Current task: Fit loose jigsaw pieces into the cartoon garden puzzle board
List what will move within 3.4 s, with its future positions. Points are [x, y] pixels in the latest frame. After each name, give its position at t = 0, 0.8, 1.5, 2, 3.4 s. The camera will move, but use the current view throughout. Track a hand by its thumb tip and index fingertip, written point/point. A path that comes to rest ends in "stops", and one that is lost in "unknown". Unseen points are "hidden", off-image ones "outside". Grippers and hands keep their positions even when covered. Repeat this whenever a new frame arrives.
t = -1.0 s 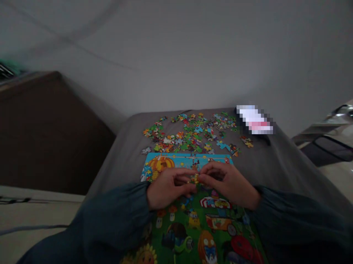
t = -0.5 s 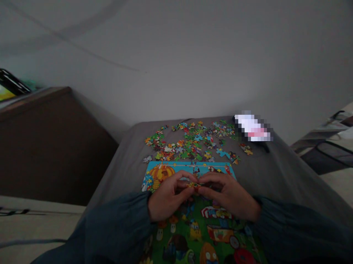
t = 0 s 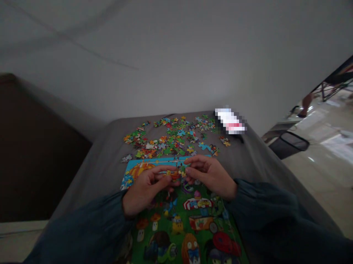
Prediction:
orange and yellow jigsaw piece: [173, 175] [175, 179] [173, 177] [174, 178] [168, 188]
green patterned jigsaw piece: [183, 170] [180, 172] [180, 173] [181, 175] [178, 188]
left hand: [178, 176]/[178, 173] [180, 179]/[177, 173] [176, 175]/[175, 167] [177, 176]/[180, 171] [181, 190]/[177, 188]
right hand: [183, 172]/[183, 167] [179, 180]/[184, 175] [180, 178]/[180, 173] [180, 180]/[180, 175] [179, 192]/[173, 189]

